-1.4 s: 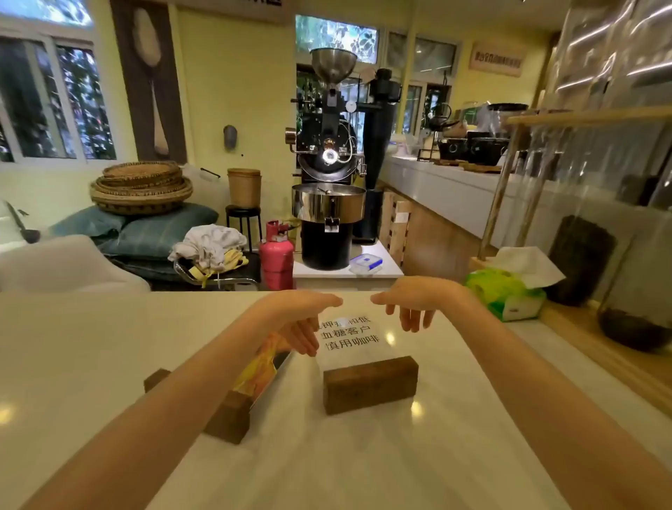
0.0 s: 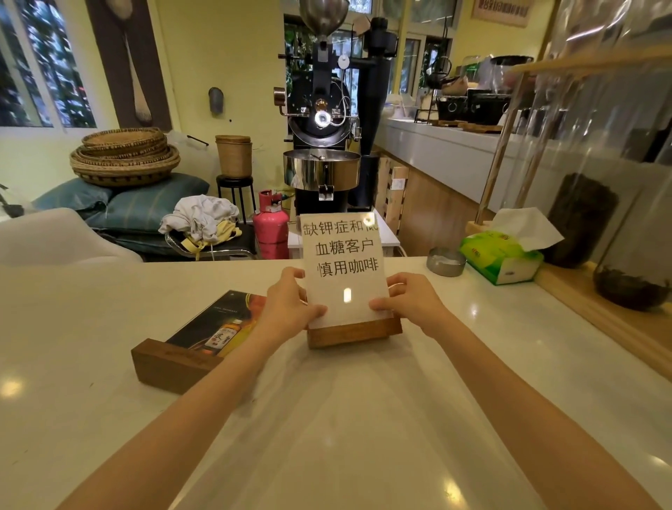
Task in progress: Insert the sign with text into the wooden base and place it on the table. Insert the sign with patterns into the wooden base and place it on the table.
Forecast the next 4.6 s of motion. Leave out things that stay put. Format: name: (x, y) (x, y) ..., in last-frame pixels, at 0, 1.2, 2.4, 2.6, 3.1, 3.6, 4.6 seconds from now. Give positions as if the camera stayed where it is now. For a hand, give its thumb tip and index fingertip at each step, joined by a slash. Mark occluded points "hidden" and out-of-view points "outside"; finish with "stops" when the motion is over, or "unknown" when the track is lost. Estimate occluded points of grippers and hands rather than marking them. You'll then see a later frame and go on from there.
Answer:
white text sign with wooden base: (345, 279) (357, 284) (354, 280) (354, 280) (354, 280) (354, 280) (391, 286)
black and orange patterned sign with wooden base: (210, 336) (210, 336) (188, 312) (179, 291) (196, 297) (208, 298) (246, 284)
left hand: (327, 306)/(306, 273) (315, 307)/(300, 279) (196, 310)/(192, 299) (200, 297)/(197, 278) (215, 301)/(212, 282) (243, 317)/(209, 270) (275, 313)/(244, 264)
right hand: (367, 303)/(379, 287) (368, 291)/(385, 287) (251, 320)/(254, 319) (255, 307)/(257, 302) (270, 322)/(274, 315) (312, 303)/(316, 294) (408, 311)/(403, 279)

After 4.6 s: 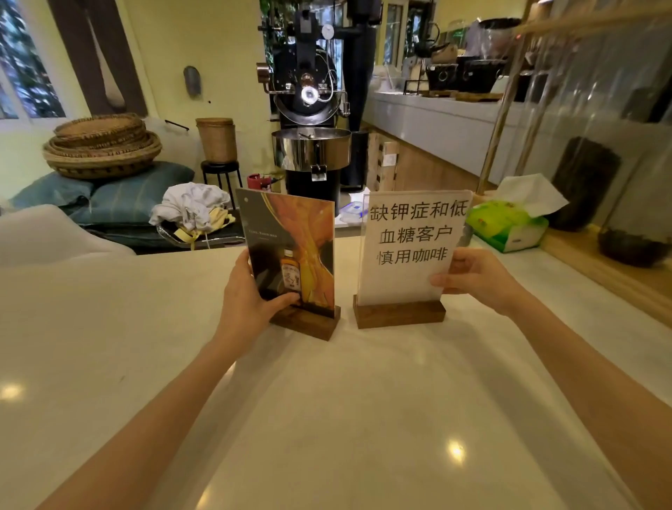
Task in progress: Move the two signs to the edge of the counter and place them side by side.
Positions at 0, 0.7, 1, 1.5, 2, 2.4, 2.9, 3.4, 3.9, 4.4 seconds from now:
white text sign with wooden base: (410, 260) (560, 263) (631, 266) (665, 270) outside stops
black and orange patterned sign with wooden base: (293, 263) (456, 232) (511, 226) (559, 224) (589, 225) (595, 226) (599, 226) (610, 222) stops
left hand: (299, 294)/(262, 247) (449, 264)/(424, 219) (497, 261)/(478, 216) (543, 260)/(532, 210) (571, 259)/(558, 208) (576, 259)/(563, 212) (573, 273)/(565, 263) (573, 278)/(569, 269) (578, 278)/(572, 267) (602, 289)/(605, 281)
right hand: (431, 282)/(424, 252) (587, 291)/(587, 262) (648, 299)/(659, 275) outside outside outside outside (635, 178)/(641, 187) (641, 176)/(640, 181) outside

